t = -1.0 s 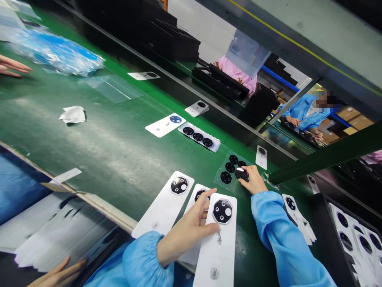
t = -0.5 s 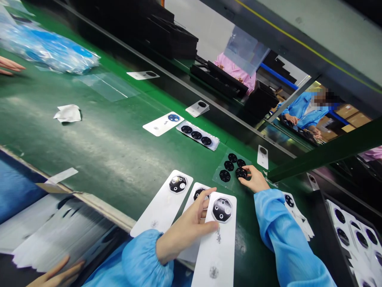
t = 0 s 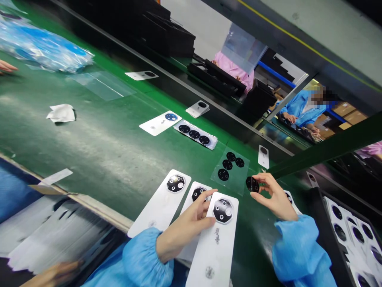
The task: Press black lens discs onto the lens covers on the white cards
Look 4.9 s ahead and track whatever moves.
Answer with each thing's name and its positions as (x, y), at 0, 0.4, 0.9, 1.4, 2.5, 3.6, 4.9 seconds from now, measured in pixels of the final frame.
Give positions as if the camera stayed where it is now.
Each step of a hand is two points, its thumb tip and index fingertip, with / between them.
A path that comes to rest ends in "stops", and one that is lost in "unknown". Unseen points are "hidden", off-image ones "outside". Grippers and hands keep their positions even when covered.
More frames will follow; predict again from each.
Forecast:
white phone-back card: (214, 242) (218, 243) (218, 243) (217, 243) (216, 243) (205, 238) (206, 228)
black lens disc: (252, 185) (254, 202) (229, 214) (227, 213) (227, 213) (217, 207) (215, 200)
left hand: (219, 220)/(218, 192) (220, 221)/(221, 192) (223, 221)/(222, 193) (223, 221)/(222, 193) (222, 221)/(224, 194) (214, 199)/(216, 188) (211, 195)/(211, 184)
right hand: (253, 191)/(253, 179) (255, 211)/(253, 195) (234, 225)/(230, 205) (232, 224)/(228, 205) (232, 223)/(225, 206) (221, 216)/(222, 199) (226, 210)/(226, 190)

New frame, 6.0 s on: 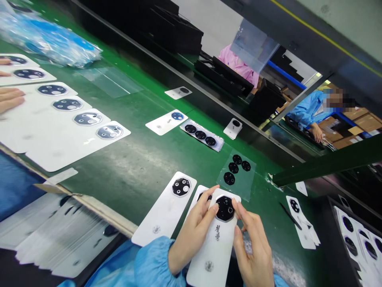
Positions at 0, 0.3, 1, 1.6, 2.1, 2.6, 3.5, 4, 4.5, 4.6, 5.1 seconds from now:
white phone-back card: (214, 239) (212, 239) (209, 239) (213, 242) (214, 250) (216, 240) (213, 192) (193, 135) (179, 96) stops
white phone-back card: (165, 210) (165, 210) (165, 210) (165, 210) (165, 210) (165, 210) (165, 210) (173, 197) (173, 197) (173, 201) (175, 192)
black lens disc: (224, 208) (224, 207) (224, 210) (228, 215) (225, 223) (227, 211) (207, 168) (192, 124) (181, 91) stops
left hand: (221, 204)/(218, 186) (223, 203)/(219, 187) (232, 221)/(225, 193) (229, 225)/(229, 196) (233, 212)/(220, 217) (232, 231)/(232, 208) (200, 194)/(201, 179) (177, 196)/(182, 171) (175, 196)/(182, 172) (174, 201)/(182, 174) (176, 195)/(184, 177)
right hand: (239, 229)/(237, 204) (246, 219)/(248, 198) (243, 220)/(237, 209) (241, 214)/(240, 223) (235, 215)/(239, 228) (237, 218)/(236, 214) (231, 206)/(224, 202) unknown

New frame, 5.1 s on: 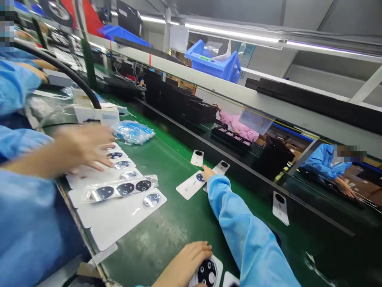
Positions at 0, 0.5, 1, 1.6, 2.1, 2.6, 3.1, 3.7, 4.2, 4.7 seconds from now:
white phone-back card: (204, 281) outside outside outside outside outside outside outside stops
black lens disc: (263, 258) (263, 258) (263, 258) (262, 258) (265, 259) (267, 261) (279, 259) (298, 275) (306, 282) outside
right hand: (199, 172)/(200, 169) (194, 164)/(195, 161) (269, 244)/(265, 239) (262, 270)/(264, 251) (264, 269)/(260, 248) (266, 271)/(264, 251) (279, 270)/(277, 251) (299, 286)/(295, 264) outside/(303, 267) outside/(292, 284)

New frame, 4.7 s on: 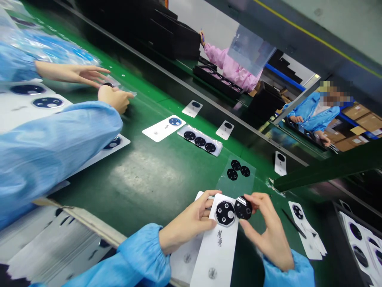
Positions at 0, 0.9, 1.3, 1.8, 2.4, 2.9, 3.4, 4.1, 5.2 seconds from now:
white phone-back card: (217, 241) (215, 242) (215, 243) (214, 245) (208, 246) stops
black lens disc: (243, 208) (225, 214) (225, 214) (225, 216) (222, 217) (222, 217) (220, 215) (218, 214) (221, 216)
left hand: (220, 225)/(222, 195) (218, 227)/(224, 196) (219, 227)/(224, 196) (220, 219)/(225, 196) (216, 208)/(221, 195) (218, 211)/(220, 192) (216, 209)/(218, 191) (213, 207)/(215, 190) (225, 223)/(220, 193)
right hand: (245, 216)/(244, 198) (229, 225)/(226, 206) (229, 225)/(226, 205) (229, 224)/(225, 205) (225, 223)/(223, 207) (223, 226)/(224, 208) (222, 226)/(225, 210) (231, 228)/(227, 212) (237, 221)/(237, 210)

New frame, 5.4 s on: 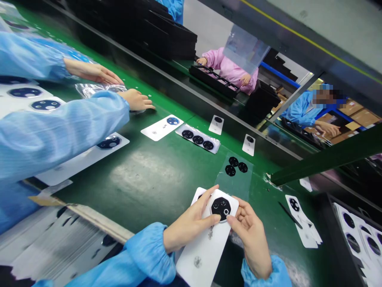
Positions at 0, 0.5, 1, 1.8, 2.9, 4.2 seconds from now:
white phone-back card: (207, 238) (207, 244) (211, 253) (208, 245) (233, 245) (170, 85)
black lens disc: (221, 209) (221, 218) (221, 222) (222, 215) (230, 210) (172, 82)
left hand: (223, 215)/(219, 186) (226, 220)/(224, 198) (225, 205)/(220, 209) (229, 198)/(227, 202) (231, 206)/(226, 194) (187, 214)/(208, 178)
right hand: (229, 215)/(231, 203) (231, 209)/(230, 224) (227, 207)/(233, 222) (235, 208)/(230, 223) (235, 206)/(235, 195) (192, 96)/(192, 97)

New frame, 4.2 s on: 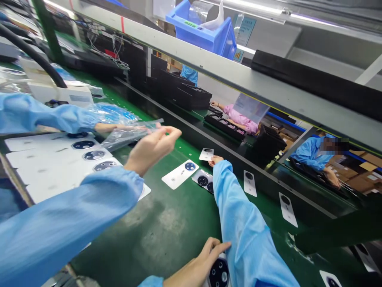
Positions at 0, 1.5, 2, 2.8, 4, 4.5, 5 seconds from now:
white phone-back card: (207, 155) (217, 168) stops
white phone-back card: (218, 277) outside outside outside (216, 274) stops
black lens disc: (208, 151) (222, 165) stops
black lens disc: hidden (249, 227) (251, 231) (259, 231) (255, 231) (256, 230) (255, 234)
left hand: outside/(230, 244) outside/(226, 248) outside/(227, 250) (226, 286)/(222, 242) (217, 254)/(211, 224) stops
right hand: (212, 148)/(212, 147) (248, 234)/(249, 221) (251, 238)/(250, 224) (258, 238)/(260, 226) (255, 237)/(256, 226) (257, 240)/(255, 221) (257, 244)/(255, 223)

